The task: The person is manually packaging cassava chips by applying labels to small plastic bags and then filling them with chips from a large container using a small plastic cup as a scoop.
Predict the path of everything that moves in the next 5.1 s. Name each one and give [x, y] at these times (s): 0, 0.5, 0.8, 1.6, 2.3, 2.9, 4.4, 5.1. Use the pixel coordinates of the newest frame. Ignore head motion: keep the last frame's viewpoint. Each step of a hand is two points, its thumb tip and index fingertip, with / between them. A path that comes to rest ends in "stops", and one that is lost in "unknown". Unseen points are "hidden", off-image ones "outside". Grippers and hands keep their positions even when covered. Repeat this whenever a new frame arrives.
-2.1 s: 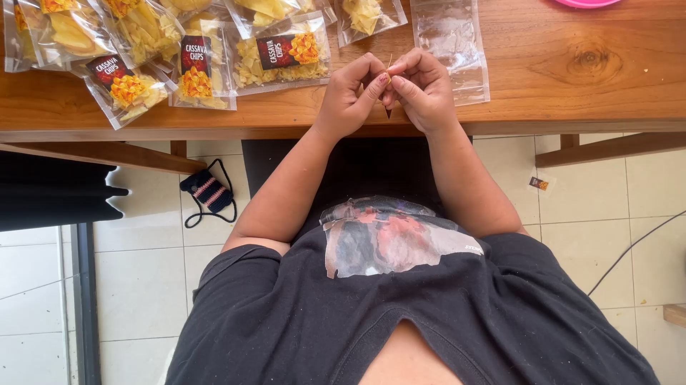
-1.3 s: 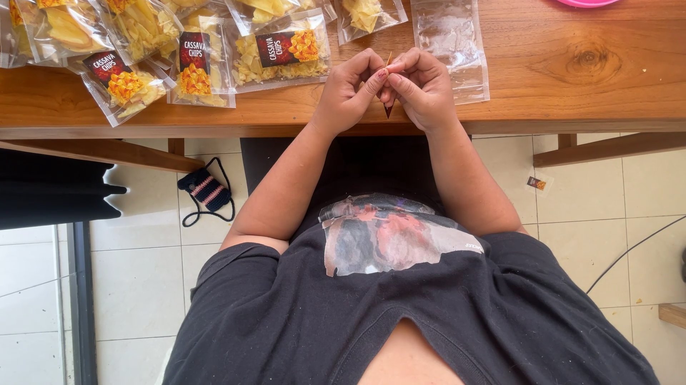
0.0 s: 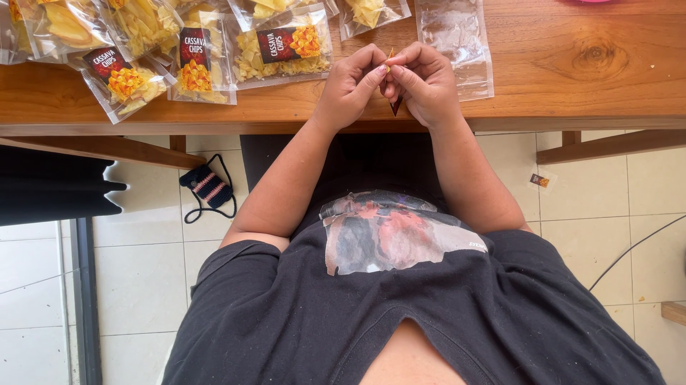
cassava chips label sticker: [393, 88] [396, 88] [399, 82] [397, 84] [397, 82] [397, 82] [406, 22] [390, 35]
yellow sticker backing paper: hidden hidden hidden hidden hidden hidden [352, 17] [412, 70]
left hand: [386, 66]/[387, 80] [388, 70]/[386, 83] [386, 64]/[388, 77] [390, 57]/[393, 71] [392, 53]/[395, 70] [392, 54]/[392, 69] [321, 31]/[329, 32] [377, 60]/[381, 69]
right hand: [392, 68]/[393, 67] [390, 71]/[394, 69] [396, 65]/[395, 62] [397, 59]/[392, 54] [395, 57]/[391, 50] [395, 58]/[392, 50] [429, 37]/[436, 29] [406, 55]/[413, 37]

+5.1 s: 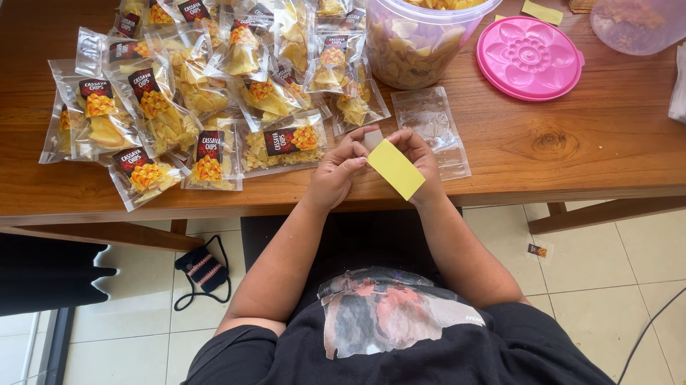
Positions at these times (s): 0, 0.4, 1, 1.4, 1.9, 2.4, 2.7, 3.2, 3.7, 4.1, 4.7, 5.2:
cassava chips label sticker: [375, 141] [366, 134] [382, 141] [400, 158] [439, 148] [431, 124] [425, 133] stops
yellow sticker backing paper: [396, 169] [380, 164] [562, 113] [556, 114] stops
empty clear plastic bag: [432, 132] [432, 132] [432, 132] [432, 132] [432, 132] [423, 138] stops
left hand: [365, 161]/[369, 168] [358, 155]/[360, 161] [381, 171]/[390, 157] [404, 199]/[411, 173] [412, 214]/[422, 183] [414, 225]/[422, 184] [420, 197]/[423, 159] [413, 176]/[406, 131] [413, 177]/[408, 139] [414, 177]/[414, 139] [411, 171]/[415, 142] [423, 144]/[422, 130]
right hand: [389, 156]/[394, 142] [388, 172]/[395, 137] [557, 120]/[572, 108] [407, 175]/[411, 147] [469, 136]/[467, 141] [442, 139]/[445, 139] [432, 146]/[433, 146] [430, 145]/[431, 146] [427, 147]/[430, 148] stops

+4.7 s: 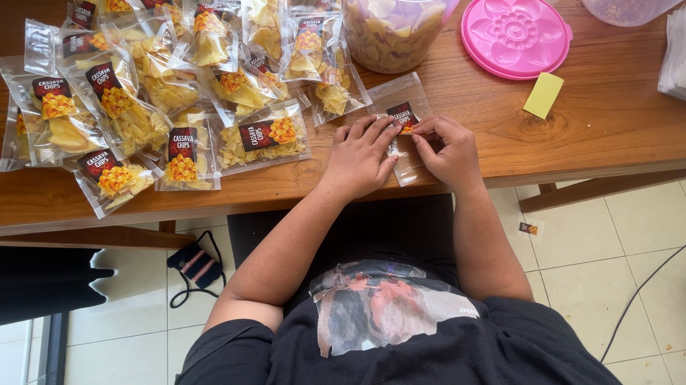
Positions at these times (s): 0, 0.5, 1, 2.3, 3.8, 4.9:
left hand: [395, 159]/[398, 129] [406, 130]/[405, 116] [423, 163]/[416, 128] [411, 170]/[412, 143] [406, 178]/[408, 146] [403, 168]/[403, 144]
right hand: [413, 134]/[416, 136] [414, 136]/[417, 138] [418, 137]/[417, 134] [424, 120]/[424, 115] [414, 175]/[415, 170] [410, 166]/[415, 170]

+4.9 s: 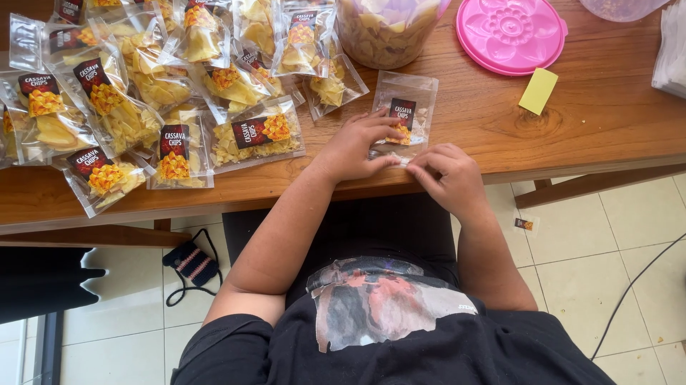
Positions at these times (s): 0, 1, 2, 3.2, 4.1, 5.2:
cassava chips label sticker: [400, 121] [428, 126] [387, 125] [388, 128] stops
empty clear plastic bag: [402, 121] [434, 124] [395, 128] stops
left hand: [401, 166]/[401, 141] [405, 150]/[401, 112] [398, 154]/[373, 99] [397, 158]/[373, 92] stops
right hand: [408, 164]/[413, 168] [414, 134]/[429, 115] [400, 113]/[395, 100] [387, 103]/[392, 106] [388, 107]/[392, 108] [390, 109]/[391, 110]

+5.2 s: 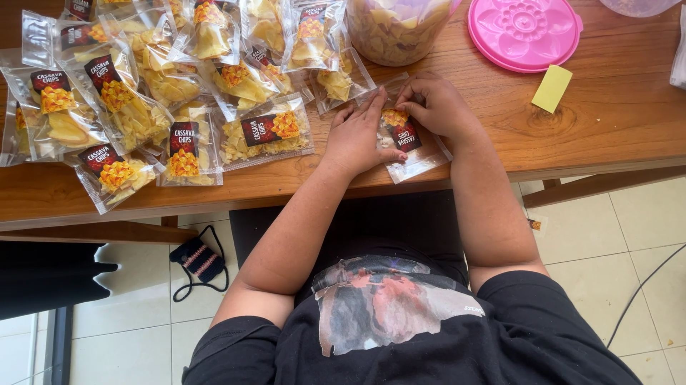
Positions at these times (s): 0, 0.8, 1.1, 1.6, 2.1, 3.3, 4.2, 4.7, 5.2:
cassava chips label sticker: [401, 129] [401, 130] [401, 131] [402, 131] [403, 136] [406, 139] [411, 147] [417, 159] [440, 175]
left hand: [409, 159]/[384, 89] [410, 166]/[380, 92] [410, 165]/[381, 91] [411, 165]/[384, 91] [409, 170]/[392, 99] [412, 173]/[391, 99] [412, 175]/[391, 101] [413, 180]/[390, 101] [413, 181]/[389, 99]
right hand: [399, 106]/[400, 106] [401, 116]/[405, 95] [393, 116]/[393, 111] [394, 114]/[398, 112] [398, 121]/[404, 123] [409, 143]/[413, 150] [415, 135]/[410, 145] [421, 149]/[413, 158] [432, 163]/[432, 167]

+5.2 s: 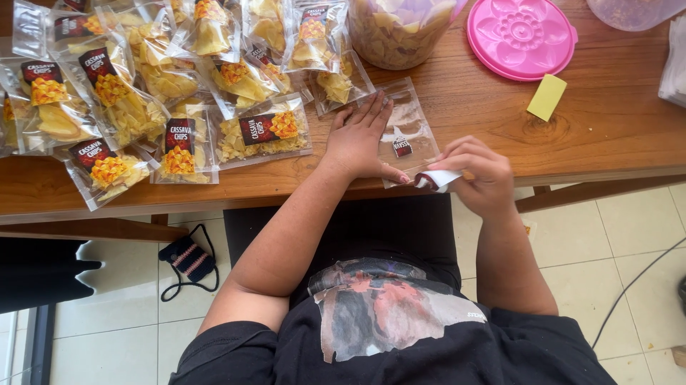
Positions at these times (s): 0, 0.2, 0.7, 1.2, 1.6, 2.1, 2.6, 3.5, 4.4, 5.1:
cassava chips label sticker: [437, 180] [458, 132] [401, 139] [394, 146] [437, 181] [605, 80] stops
empty clear plastic bag: [401, 132] [402, 133] [398, 132] [396, 132] [413, 149] [618, 72] stops
empty labelled plastic bag: hidden hidden hidden outside outside outside outside outside outside [364, 183]
left hand: [411, 184]/[389, 103] [409, 185]/[388, 104] [410, 181]/[388, 104] [407, 186]/[388, 104] [396, 165]/[377, 92] [397, 160]/[390, 115] [398, 162]/[392, 119] [395, 157]/[392, 120] [396, 157]/[392, 121] [382, 143]/[381, 123]
right hand: [432, 167]/[432, 171] [458, 139]/[464, 123] [401, 148]/[398, 134] [389, 168]/[398, 140] [455, 173]/[441, 169] [572, 94]/[595, 81] outside outside outside [394, 171]/[405, 136]

